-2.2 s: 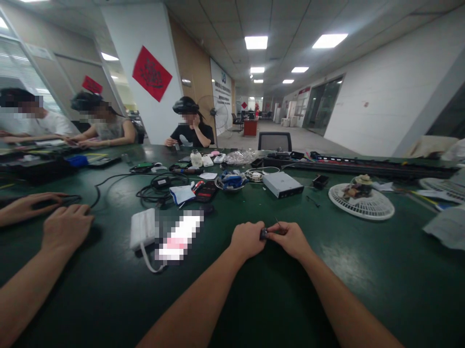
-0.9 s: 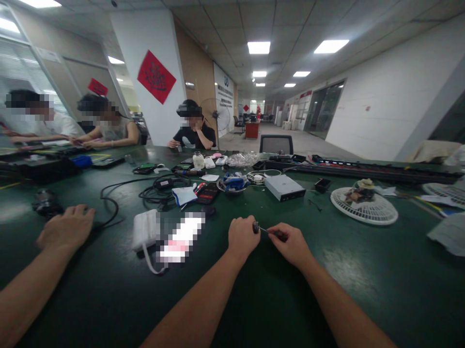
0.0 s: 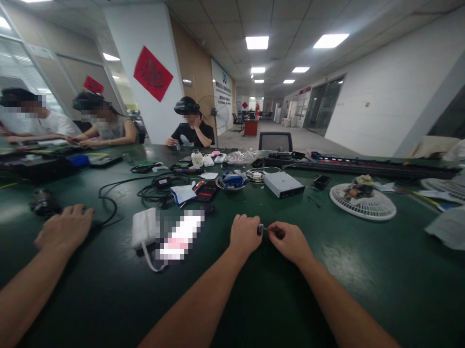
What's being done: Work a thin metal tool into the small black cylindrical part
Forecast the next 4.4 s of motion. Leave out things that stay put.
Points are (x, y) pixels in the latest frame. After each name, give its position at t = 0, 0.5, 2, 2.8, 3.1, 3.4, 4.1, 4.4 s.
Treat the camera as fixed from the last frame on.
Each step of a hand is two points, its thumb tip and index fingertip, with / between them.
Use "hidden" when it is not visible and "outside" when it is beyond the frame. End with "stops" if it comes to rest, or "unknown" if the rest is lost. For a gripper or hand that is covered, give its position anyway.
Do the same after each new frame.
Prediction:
left hand: (258, 228)/(257, 231) (256, 227)/(253, 228) (264, 236)/(261, 233) (267, 239)/(265, 236) (261, 228)/(258, 228) (259, 228)/(256, 228) (260, 229)/(257, 230) (256, 226)/(255, 229)
right hand: (270, 234)/(267, 233) (265, 242)/(267, 242) (267, 234)/(268, 230) (267, 237)/(269, 234) (271, 228)/(266, 224) (269, 232)/(263, 229) (270, 231)/(264, 229) (271, 235)/(265, 233)

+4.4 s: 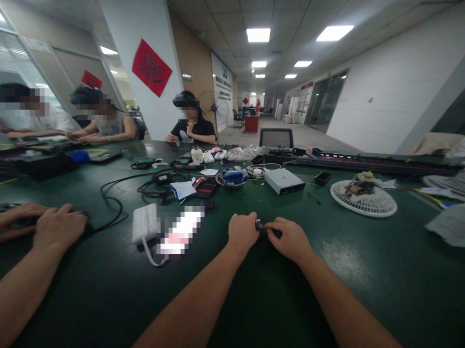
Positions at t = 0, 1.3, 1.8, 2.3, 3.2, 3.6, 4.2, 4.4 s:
small screwdriver with dark handle: (273, 230) (286, 217) (287, 218) (285, 220) (280, 223) (279, 224) (274, 225) (274, 227)
black cylindrical part with metal end: (258, 224) hidden hidden (279, 231) (256, 230) (257, 231) (256, 229) (247, 222)
right hand: (270, 229)/(265, 227) (286, 218)/(285, 222) (285, 218)/(284, 223) unknown

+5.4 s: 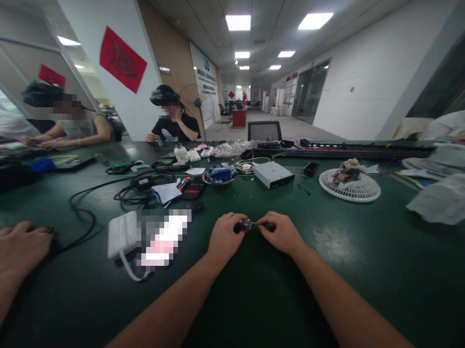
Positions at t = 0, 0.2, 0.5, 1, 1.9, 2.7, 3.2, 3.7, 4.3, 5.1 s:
left hand: (244, 229)/(248, 220) (243, 228)/(247, 220) (244, 229)/(248, 220) (244, 230)/(249, 221) (240, 225)/(243, 218) (252, 236)/(256, 225) (242, 224)/(243, 217) (244, 229)/(249, 220) stops
right hand: (261, 227)/(256, 227) (261, 230)/(255, 229) (261, 229)/(255, 229) (261, 229)/(255, 228) (255, 236)/(252, 233) (258, 230)/(255, 230) (260, 223)/(259, 222) (259, 229)/(257, 229) stops

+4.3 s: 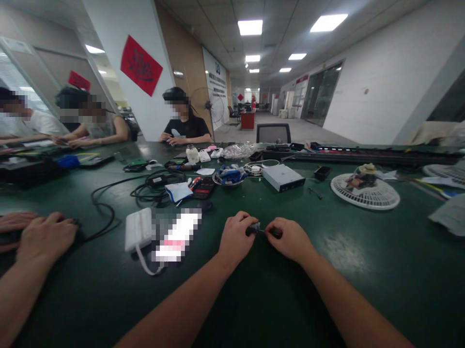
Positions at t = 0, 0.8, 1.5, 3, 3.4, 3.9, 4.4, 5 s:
black cylindrical part with metal end: (253, 229) (255, 230) (250, 225) (261, 234) (250, 225) (252, 226) stops
left hand: (252, 230)/(259, 224) (254, 232)/(261, 225) (250, 229)/(254, 221) (263, 241)/(271, 229) (253, 229)/(256, 220) (252, 230)/(257, 223) stops
right hand: (269, 233)/(266, 234) (268, 232)/(266, 232) (262, 240)/(262, 239) (268, 231)/(266, 228) (268, 228)/(266, 220) (269, 230)/(263, 228) (268, 232)/(263, 232) (268, 233)/(264, 233)

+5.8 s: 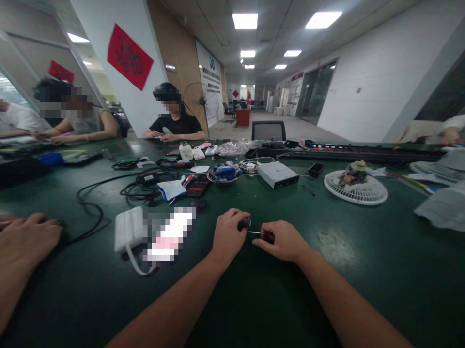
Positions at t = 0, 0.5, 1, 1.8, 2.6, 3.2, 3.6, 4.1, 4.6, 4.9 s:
small screwdriver with dark handle: (264, 235) (273, 234) (277, 220) (274, 223) (271, 223) stops
black cylindrical part with metal end: (244, 223) (243, 222) (245, 223) (251, 227) (253, 228) (246, 223) stops
left hand: (242, 225)/(250, 217) (243, 225)/(250, 216) (244, 225)/(250, 216) (254, 231)/(258, 222) (254, 232)/(259, 222) (246, 226)/(253, 219) stops
right hand: (254, 241)/(265, 242) (269, 258)/(268, 247) (266, 222)/(269, 222) (261, 230)/(259, 226) (264, 226)/(265, 222) (265, 228)/(259, 227) stops

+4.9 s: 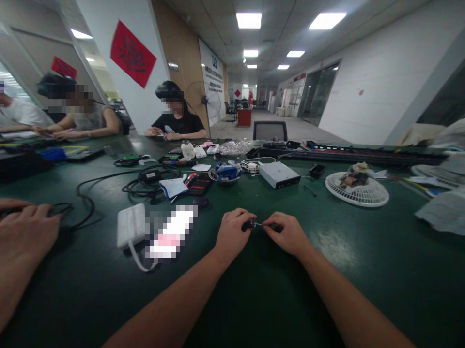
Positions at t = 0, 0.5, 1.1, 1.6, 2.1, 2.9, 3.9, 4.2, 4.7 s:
left hand: (250, 226)/(257, 219) (250, 226)/(257, 219) (250, 227)/(257, 219) (251, 228)/(259, 220) (250, 227)/(255, 216) (258, 235)/(261, 226) (249, 226)/(254, 222) stops

